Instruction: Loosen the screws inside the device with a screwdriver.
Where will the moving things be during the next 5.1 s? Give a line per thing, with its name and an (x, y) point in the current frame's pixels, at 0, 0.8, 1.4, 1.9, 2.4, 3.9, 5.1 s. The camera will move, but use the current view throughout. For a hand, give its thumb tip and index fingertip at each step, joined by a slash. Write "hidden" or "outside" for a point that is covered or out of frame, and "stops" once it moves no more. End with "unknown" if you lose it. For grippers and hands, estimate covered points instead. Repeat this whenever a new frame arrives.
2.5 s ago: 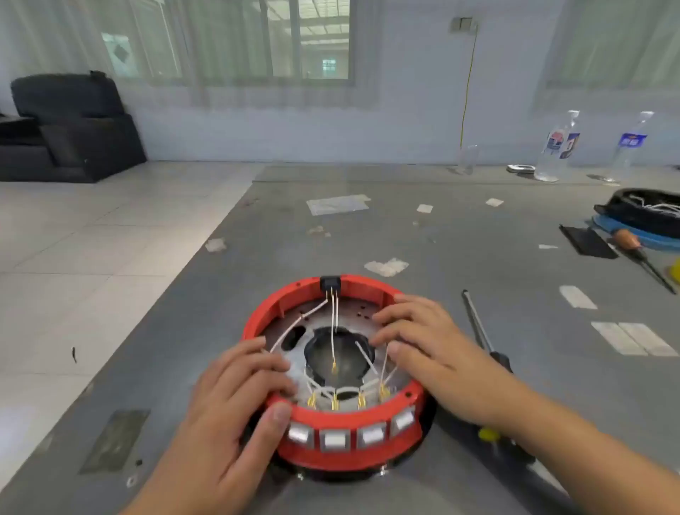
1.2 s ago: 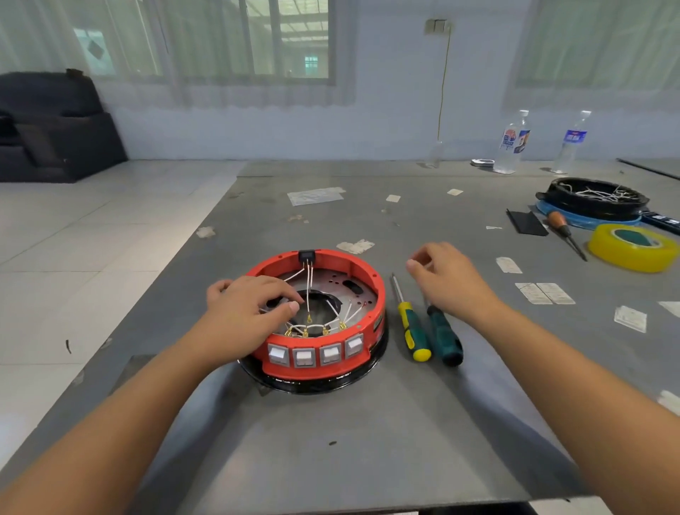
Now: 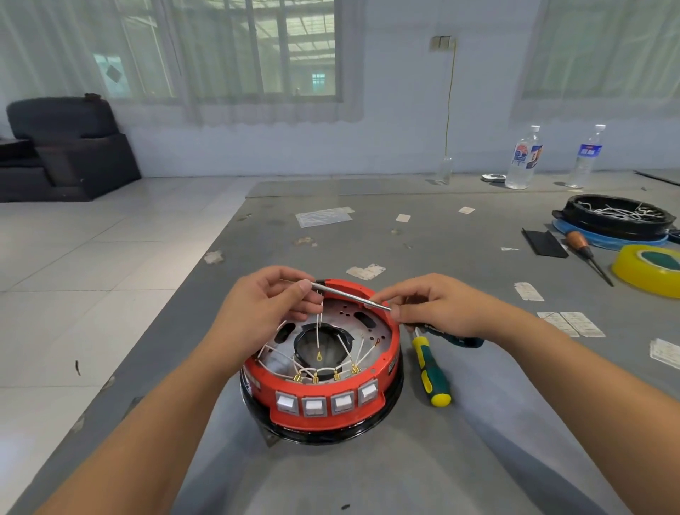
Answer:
teal and black screwdriver: (404, 314) (406, 282) (424, 264) (416, 260) (414, 259) (416, 256) (470, 295)
left hand: (303, 286)/(309, 284) (324, 335)/(316, 341) (357, 387)/(347, 360) (364, 385)/(347, 361) (366, 383)/(360, 343) (365, 381)/(357, 347) (367, 380)/(370, 357)
right hand: (387, 309)/(367, 301) (417, 253)/(423, 260) (424, 229)/(433, 222) (414, 222)/(424, 209) (415, 218)/(422, 202) (417, 216)/(426, 200) (499, 257)/(515, 254)

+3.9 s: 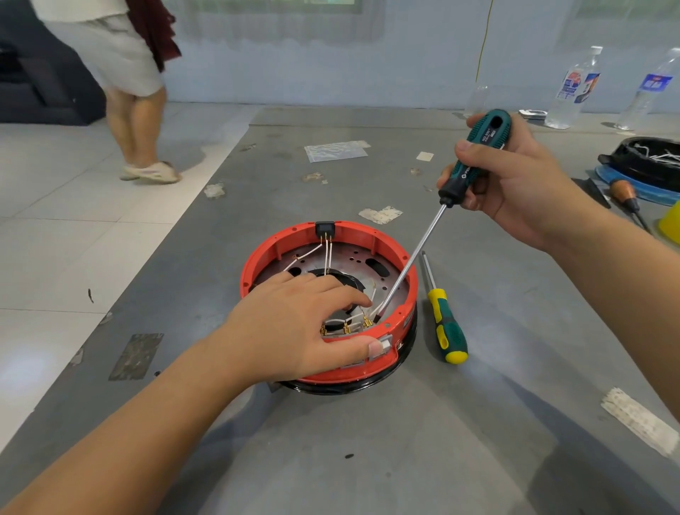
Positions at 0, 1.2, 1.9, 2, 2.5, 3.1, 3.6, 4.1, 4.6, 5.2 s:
teal and black screwdriver: (448, 199) (512, 248) (468, 215) (465, 214) (454, 207) (435, 189) (418, 182) (412, 181) (452, 198) (518, 244)
left hand: (380, 337)/(370, 298) (382, 336)/(384, 310) (381, 336)/(383, 308) (381, 337)/(383, 308) (381, 338)/(379, 314) (382, 332)/(382, 316) (365, 314)/(383, 308) (371, 319)/(382, 321) stops
right hand: (455, 147)/(469, 128) (559, 203)/(577, 201) (488, 166)/(502, 161) (482, 164)/(497, 159) (469, 159)/(484, 153) (441, 130)/(456, 116) (416, 116)/(431, 94) (402, 105)/(426, 67) (463, 119)/(504, 59) (582, 179)/(616, 140)

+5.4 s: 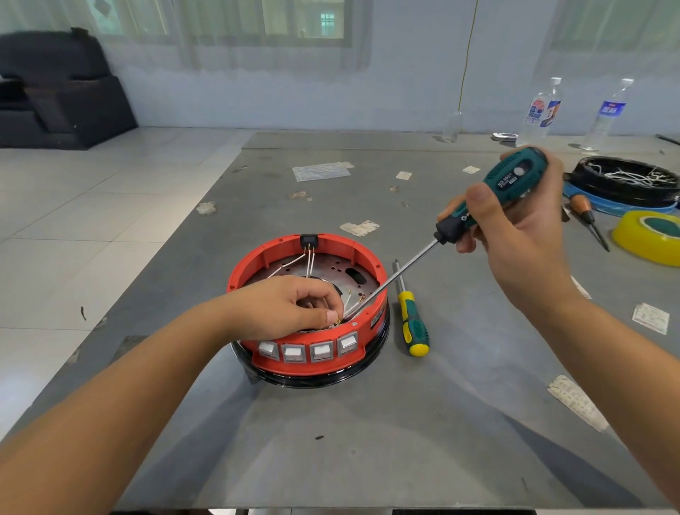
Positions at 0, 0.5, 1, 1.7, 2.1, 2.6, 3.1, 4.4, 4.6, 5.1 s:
teal and black screwdriver: (445, 234) (412, 209) (396, 215) (413, 212) (414, 212) (417, 215) (424, 213) (451, 249) (458, 260) (464, 275)
left hand: (338, 314)/(348, 317) (332, 308)/(350, 307) (307, 302)/(321, 305) (335, 312)/(344, 318) (342, 311)/(345, 321) (341, 310)/(343, 321) (341, 311)/(341, 324) (351, 339)/(342, 330) (352, 339)/(344, 331) (351, 339)/(343, 326)
right hand: (476, 176)/(500, 159) (425, 152)/(438, 145) (407, 158)/(425, 145) (425, 156)/(438, 148) (430, 157)/(439, 145) (434, 163)/(444, 151) (443, 153)/(456, 141) (489, 204)/(502, 197) (499, 220)/(514, 213) (508, 244)/(524, 238)

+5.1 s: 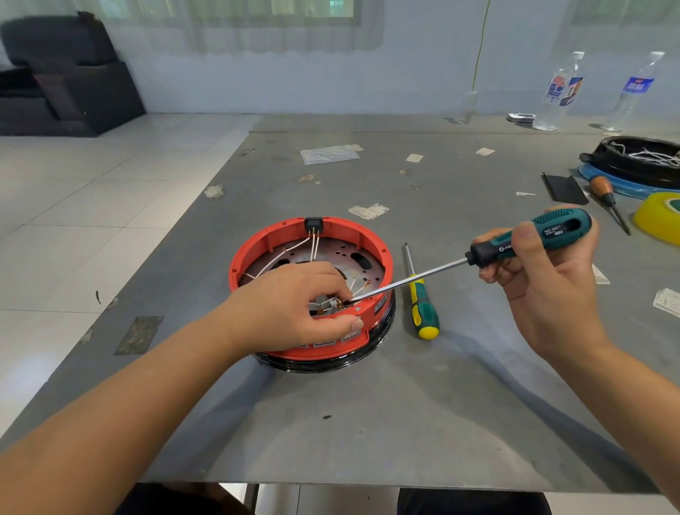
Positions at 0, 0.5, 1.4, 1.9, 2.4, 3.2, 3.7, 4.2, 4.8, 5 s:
teal and black screwdriver: (477, 256) (448, 225) (356, 257) (346, 264) (342, 266) (342, 264) (370, 244) (379, 250) (397, 231) (406, 228)
left hand: (359, 320)/(351, 307) (344, 270)/(342, 277) (314, 287)/(309, 284) (332, 314)/(327, 302) (334, 314)/(330, 309) (334, 314)/(332, 307) (286, 250)/(291, 214) (305, 258)/(311, 250) (333, 283)/(339, 269) (345, 312)/(328, 279)
right hand: (526, 222)/(542, 217) (483, 195)/(506, 191) (340, 287)/(354, 290) (338, 298)/(348, 301) (340, 298)/(351, 297) (340, 295)/(340, 297) (350, 275)/(357, 277) (402, 185)/(352, 223) (395, 208)/(428, 184) (416, 199)/(438, 192)

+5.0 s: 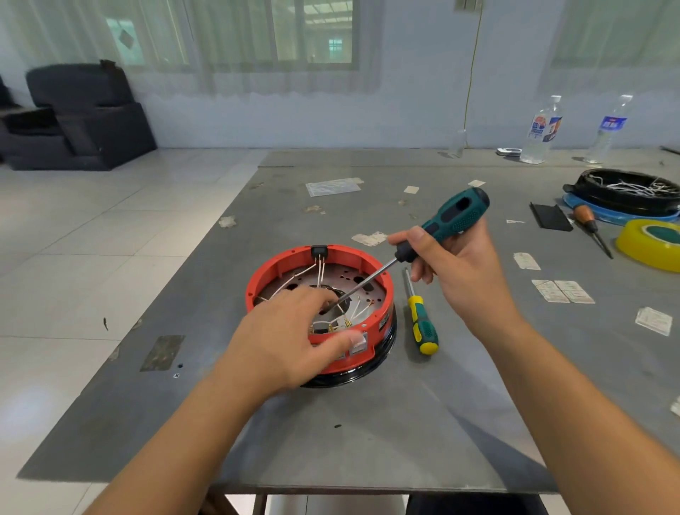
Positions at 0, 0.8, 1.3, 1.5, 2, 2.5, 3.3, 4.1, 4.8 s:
round red and black device: (321, 313) (275, 263) (278, 258) (283, 254) (291, 244) stops
teal and black screwdriver: (405, 253) (375, 207) (354, 191) (344, 186) (345, 182) (369, 201) (373, 198) (362, 183) (382, 206)
left hand: (354, 327)/(337, 299) (312, 272)/(296, 261) (311, 267)/(296, 260) (313, 262)/(301, 253) (318, 251)/(307, 243) (318, 252)/(307, 245) (318, 254)/(306, 244) (311, 243)/(307, 243) (313, 244)/(307, 241)
right hand: (413, 229)/(431, 222) (381, 185)/(400, 178) (355, 171)/(372, 156) (339, 167)/(356, 146) (342, 166)/(355, 149) (376, 185)/(384, 172) (380, 182)/(391, 175) (354, 165)/(368, 165) (379, 191)/(391, 188)

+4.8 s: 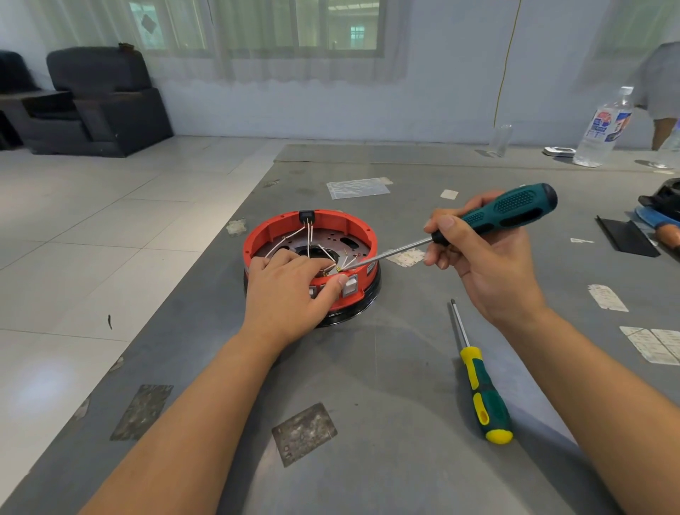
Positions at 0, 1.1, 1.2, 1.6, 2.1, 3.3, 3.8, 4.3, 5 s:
round red and black device: (311, 267) (310, 266) (311, 265) (309, 256) (307, 218) (316, 238) (298, 221) (317, 219) (309, 216)
teal and black screwdriver: (444, 235) (435, 225) (433, 222) (440, 226) (450, 235) (424, 254) (456, 245) (446, 258) (454, 254)
left hand: (340, 272)/(331, 262) (325, 292)/(317, 263) (327, 295)/(319, 264) (327, 294)/(317, 266) (331, 302)/(311, 276) (282, 273)/(205, 222) (262, 224)/(227, 210) (281, 231)/(237, 230) (278, 250)/(264, 249)
right hand: (441, 213)/(460, 209) (445, 190)/(445, 207) (444, 187)/(446, 203) (444, 206)/(452, 211) (454, 218)/(454, 219) (421, 239)/(423, 244) (460, 227)/(465, 229) (448, 246)/(448, 249) (458, 238)/(458, 243)

